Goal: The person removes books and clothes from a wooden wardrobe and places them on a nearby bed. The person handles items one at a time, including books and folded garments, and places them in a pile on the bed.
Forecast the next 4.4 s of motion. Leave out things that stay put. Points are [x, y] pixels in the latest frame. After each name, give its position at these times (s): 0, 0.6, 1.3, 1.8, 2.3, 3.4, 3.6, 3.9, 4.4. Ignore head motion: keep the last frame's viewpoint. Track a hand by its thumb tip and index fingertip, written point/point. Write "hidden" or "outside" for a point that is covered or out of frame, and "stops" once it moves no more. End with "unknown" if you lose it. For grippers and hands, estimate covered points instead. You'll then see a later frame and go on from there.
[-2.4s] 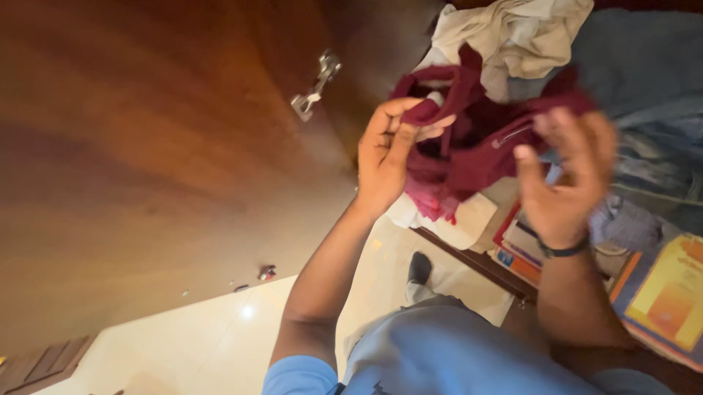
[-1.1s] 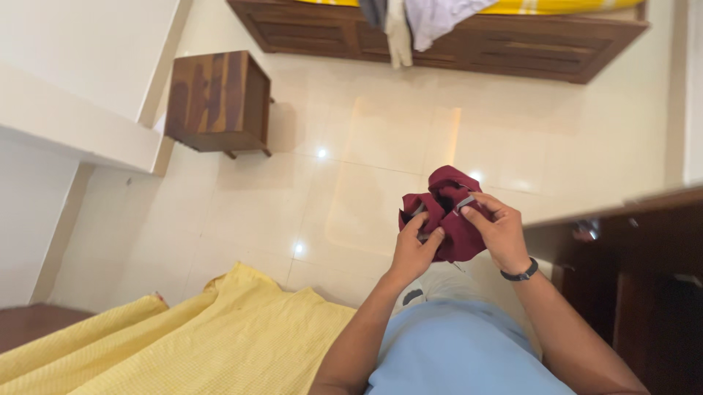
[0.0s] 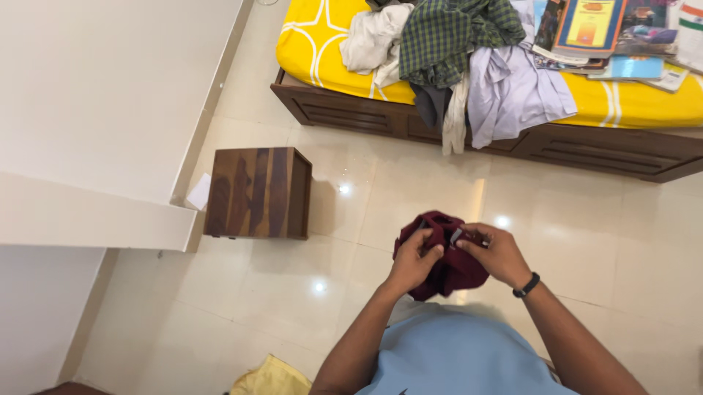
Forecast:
maroon garment: [442, 258] [426, 204] [414, 23] [315, 91] stops
left hand: [441, 246]/[435, 229] [417, 202]/[413, 191] [423, 100]/[413, 81] [416, 148]/[419, 134] [413, 120]/[419, 106] outside outside outside outside
right hand: [460, 244]/[460, 230] [435, 194]/[436, 182] [445, 95]/[446, 73] [437, 137]/[442, 118] [426, 120]/[434, 110] outside outside outside outside

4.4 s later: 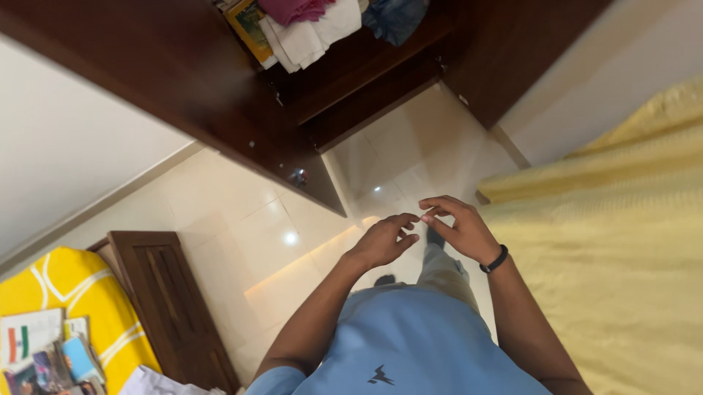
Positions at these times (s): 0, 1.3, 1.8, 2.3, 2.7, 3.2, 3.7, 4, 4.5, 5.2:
pink checked cloth: [294, 9] [294, 9] [298, 14] [379, 22] [375, 88] [309, 212] [235, 352] [177, 378] outside outside
left hand: [416, 237]/[416, 220] [325, 8]/outside [295, 3]/outside [361, 11]/outside [363, 103]/[353, 98] [296, 253]/[283, 253] [253, 350]/[247, 356] outside outside outside
right hand: [425, 220]/[422, 204] [370, 7]/[364, 4] outside outside [398, 76]/[384, 68] [330, 180]/[325, 174] [243, 345]/[239, 344] [170, 354]/[178, 355] outside outside

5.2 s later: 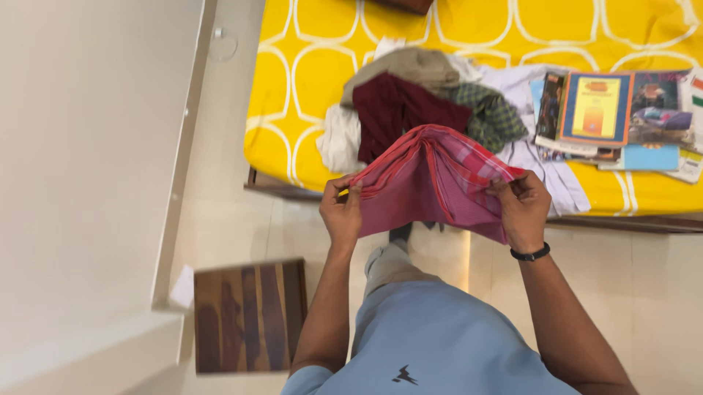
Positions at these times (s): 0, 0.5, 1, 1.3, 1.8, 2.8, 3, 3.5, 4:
pink checked cloth: [434, 178] [394, 72] stops
left hand: [358, 181]/[353, 179] [396, 167]/[391, 152] [420, 184]/[424, 164] [434, 243]/[448, 225] outside/[427, 383] outside outside outside outside
right hand: [499, 177]/[501, 177] [443, 168]/[445, 151] [464, 198]/[471, 185] [475, 265]/[484, 255] outside outside outside outside outside

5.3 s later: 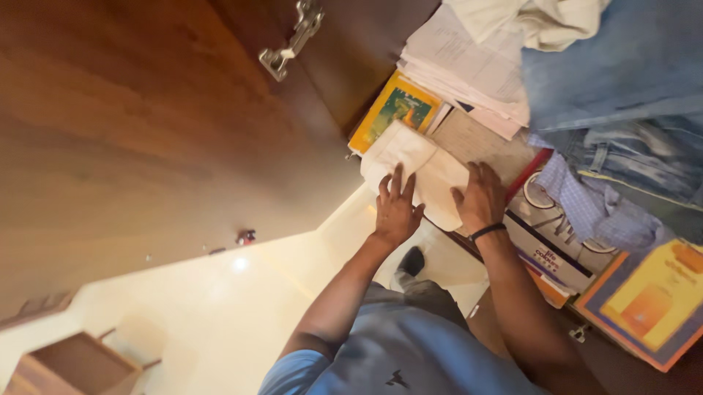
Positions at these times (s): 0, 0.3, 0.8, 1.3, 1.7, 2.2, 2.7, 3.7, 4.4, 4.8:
folded white cloth: [417, 173] [415, 177] [384, 209] [309, 274] [258, 295] [208, 268] [165, 253] [61, 220] outside outside
left hand: [421, 210]/[412, 175] [395, 197]/[380, 172] [285, 241]/[280, 222] [256, 345]/[248, 330] [133, 368]/[163, 347] [109, 334]/[128, 318] [57, 291]/[74, 281] outside outside outside
right hand: [452, 190]/[469, 163] [451, 191]/[461, 182] [437, 210]/[443, 204] [250, 345]/[242, 319] [201, 334]/[204, 317] [132, 305]/[134, 258] [102, 250]/[83, 248] outside outside outside

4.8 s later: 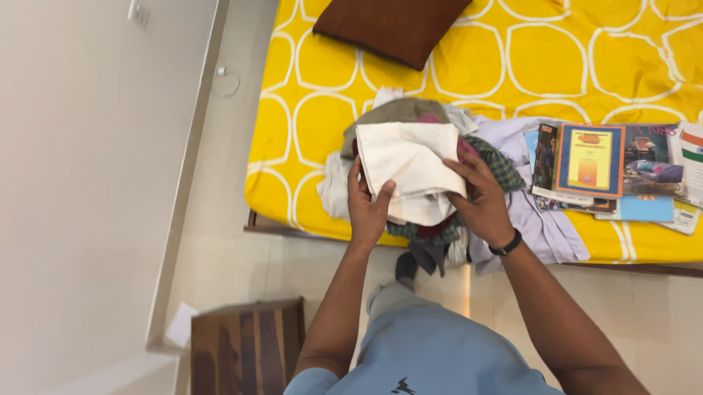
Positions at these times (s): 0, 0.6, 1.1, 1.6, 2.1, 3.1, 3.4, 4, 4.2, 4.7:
folded white cloth: [410, 168] [312, 146] stops
left hand: [392, 183]/[363, 157] [423, 175]/[418, 159] [508, 296]/[516, 281] outside outside outside outside outside outside unknown
right hand: [442, 194]/[448, 157] [460, 198]/[467, 182] [530, 383]/[527, 371] outside outside outside outside outside outside unknown

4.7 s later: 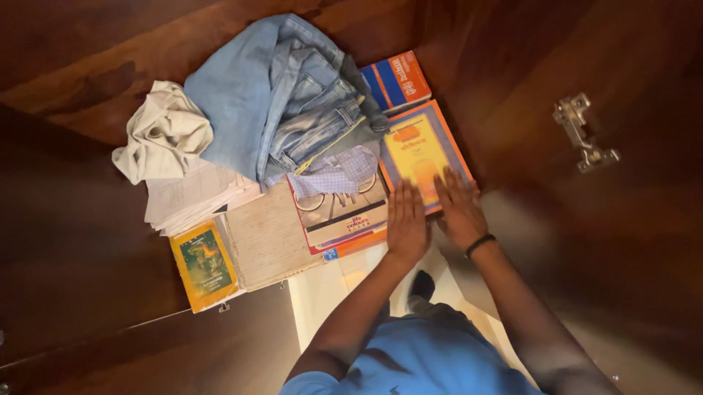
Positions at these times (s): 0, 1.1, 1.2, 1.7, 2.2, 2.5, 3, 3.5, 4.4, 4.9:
yellow book with orange border: [423, 157] [449, 207] [453, 226] [428, 387] outside outside outside outside outside outside
left hand: [427, 218]/[414, 185] [441, 272]/[441, 247] [443, 292]/[445, 268] outside outside outside outside outside outside outside
right hand: [441, 215]/[437, 172] [471, 270]/[465, 243] [475, 290]/[474, 268] outside outside outside outside outside outside outside

